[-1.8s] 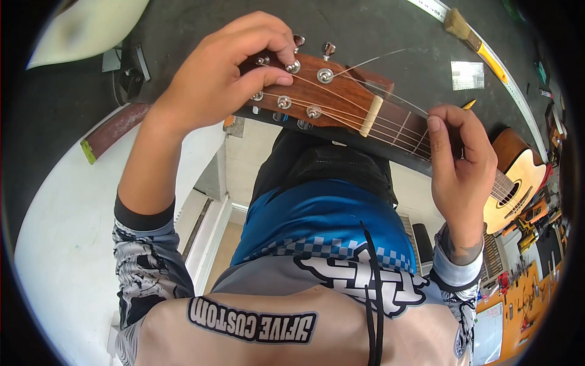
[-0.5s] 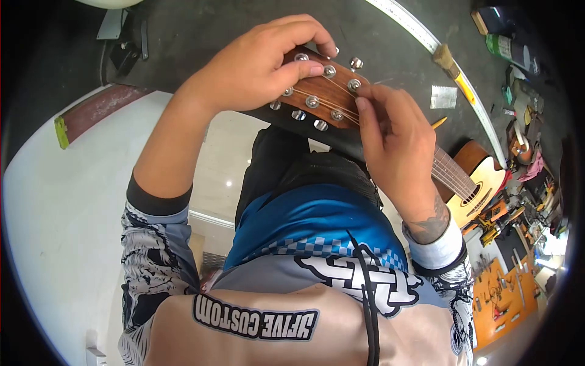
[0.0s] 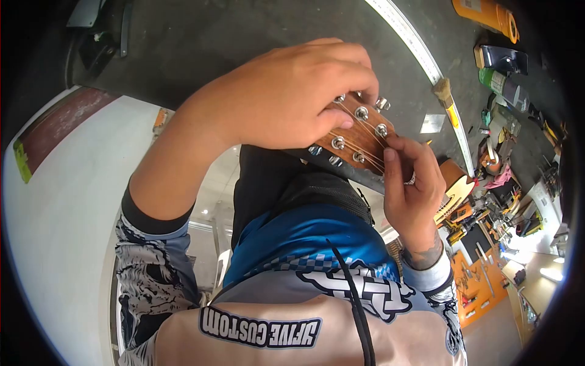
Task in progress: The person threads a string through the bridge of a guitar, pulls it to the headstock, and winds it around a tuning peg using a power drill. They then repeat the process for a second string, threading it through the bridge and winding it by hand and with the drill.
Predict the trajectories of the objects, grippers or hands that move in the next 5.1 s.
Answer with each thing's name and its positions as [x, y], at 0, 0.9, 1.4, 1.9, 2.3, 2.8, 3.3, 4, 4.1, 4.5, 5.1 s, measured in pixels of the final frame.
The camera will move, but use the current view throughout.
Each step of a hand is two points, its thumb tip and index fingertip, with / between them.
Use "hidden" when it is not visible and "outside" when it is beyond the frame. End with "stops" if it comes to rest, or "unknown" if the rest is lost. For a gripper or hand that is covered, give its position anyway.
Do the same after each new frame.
yellow and black cordless drill: hidden hidden hidden hidden hidden [449, 224] [449, 224] [449, 224] [457, 246] [488, 293] [505, 224]
thin steel guitar string: [384, 141] [388, 153] [387, 151] [383, 143] [386, 145] [385, 138] [395, 138] [390, 139] [390, 139] [398, 143] [390, 143]
left hand: [342, 116]/[360, 101] [348, 113]/[355, 103] [355, 112]/[357, 102] [350, 118]/[360, 100] [355, 125]/[369, 109] [348, 116]/[362, 112] [369, 137]/[381, 107] [302, 220]/[286, 209] [295, 209]/[276, 192] [345, 135]/[366, 109] [350, 131]/[360, 117]
right hand: [389, 152]/[392, 142] [390, 152]/[394, 143] [391, 151]/[394, 142] [393, 151]/[396, 141] [403, 174]/[417, 152] [441, 229]/[454, 224] [439, 224]/[441, 224] [451, 221]/[447, 225] [457, 232]/[453, 234] [484, 278]/[485, 265] [521, 221]/[512, 188]

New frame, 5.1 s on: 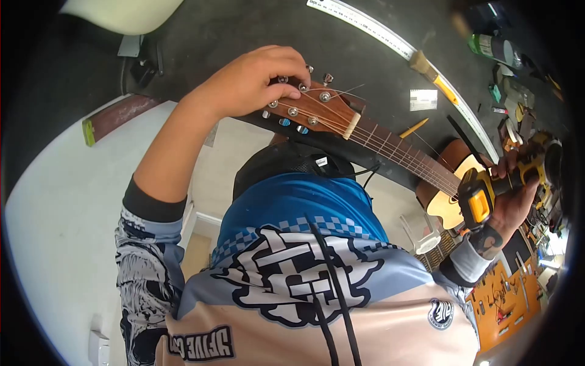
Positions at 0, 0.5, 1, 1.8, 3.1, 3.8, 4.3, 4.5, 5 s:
yellow and black cordless drill: [507, 180] [490, 117] [486, 102] [487, 103] [399, 9] outside outside stops
chrome tuning peg: [309, 70] [309, 70] [309, 70] [309, 70] [309, 70] [309, 70] [297, 71] stops
left hand: [294, 95]/[301, 84] [294, 100]/[298, 87] [297, 96]/[305, 88] [289, 93]/[298, 89] [293, 89]/[297, 83] [283, 91]/[291, 83] stops
right hand: [537, 184]/[519, 148] [519, 115]/[495, 91] [514, 98]/[490, 78] [511, 95]/[490, 78] [397, 32]/[411, 20] [375, 18]/[384, 1] [367, 17]/[376, 0] stops

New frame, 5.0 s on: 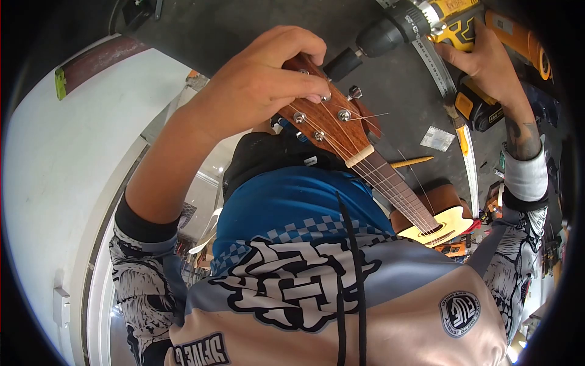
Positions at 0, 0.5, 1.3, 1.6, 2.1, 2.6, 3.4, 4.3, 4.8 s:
yellow and black cordless drill: [455, 32] [454, 30] [456, 31] [455, 31] [445, 19] [446, 20] stops
thin steel guitar string: [369, 147] [367, 145] [363, 145] [362, 139] [345, 130] [340, 128] [343, 120] stops
left hand: [308, 97]/[319, 92] [305, 98]/[313, 85] [314, 105]/[301, 75] [318, 107]/[304, 74] [322, 103]/[295, 78] [318, 102]/[292, 77] [313, 112]/[296, 69] [310, 108]/[288, 57] [310, 103]/[297, 52]
right hand: [439, 49]/[452, 35] [440, 48]/[455, 35] [439, 48]/[457, 34] [441, 47]/[457, 34] [434, 41]/[443, 23] [434, 40]/[446, 25] stops

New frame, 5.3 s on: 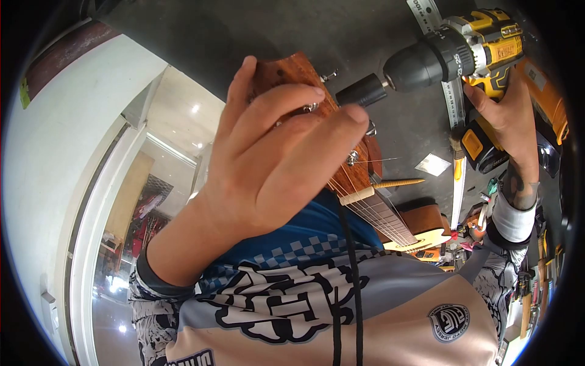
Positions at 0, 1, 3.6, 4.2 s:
yellow and black cordless drill: [483, 70] [486, 78] [399, 56] [406, 60]
thin steel guitar string: [369, 188] [373, 191] [373, 223] [374, 213]
chrome tuning peg: [341, 101] [336, 95] [288, 19] [265, 37]
left hand: [321, 138]/[339, 97] [316, 141]/[343, 131] [326, 165]/[428, 208] [308, 150]/[372, 226]
right hand: [466, 88]/[481, 74] [471, 95]/[486, 80] [471, 120]/[490, 74] [461, 114]/[491, 85]

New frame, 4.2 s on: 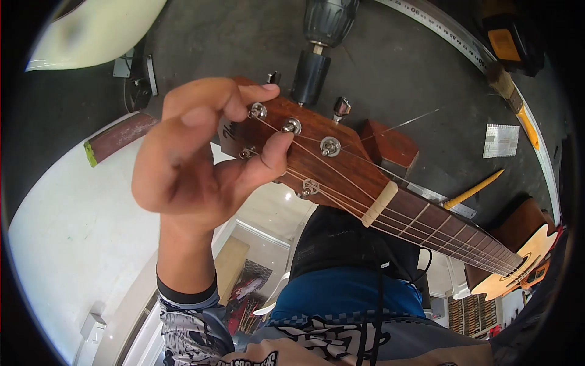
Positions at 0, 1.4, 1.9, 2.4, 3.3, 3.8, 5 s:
yellow and black cordless drill: [329, 20] hidden hidden hidden hidden hidden outside
thin steel guitar string: [388, 190] hidden [393, 187] [393, 187] [378, 163] [386, 179] [393, 183]
chrome tuning peg: [303, 101] hidden [311, 84] hidden hidden hidden hidden

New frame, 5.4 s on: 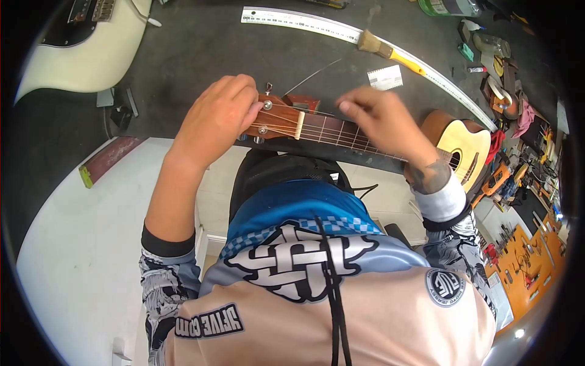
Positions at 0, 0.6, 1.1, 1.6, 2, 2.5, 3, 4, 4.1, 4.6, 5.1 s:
left hand: [259, 106]/[249, 102] [259, 106]/[249, 99] [253, 105]/[246, 99] [244, 110]/[214, 84] [245, 109]/[210, 81] [244, 109]/[213, 82] [248, 107]/[246, 100] [254, 102]/[242, 98] [251, 104]/[245, 98] [255, 99]/[244, 94] [261, 97]/[252, 91]
right hand: [344, 107]/[342, 105] [322, 104]/[323, 108] [322, 107]/[322, 106] [247, 83]/[244, 76] [237, 88]/[250, 85] [244, 83]/[247, 79] [254, 83]/[249, 79] [246, 82]/[250, 82] [247, 81]/[253, 80] [253, 77]/[249, 77] [266, 62]/[270, 57]

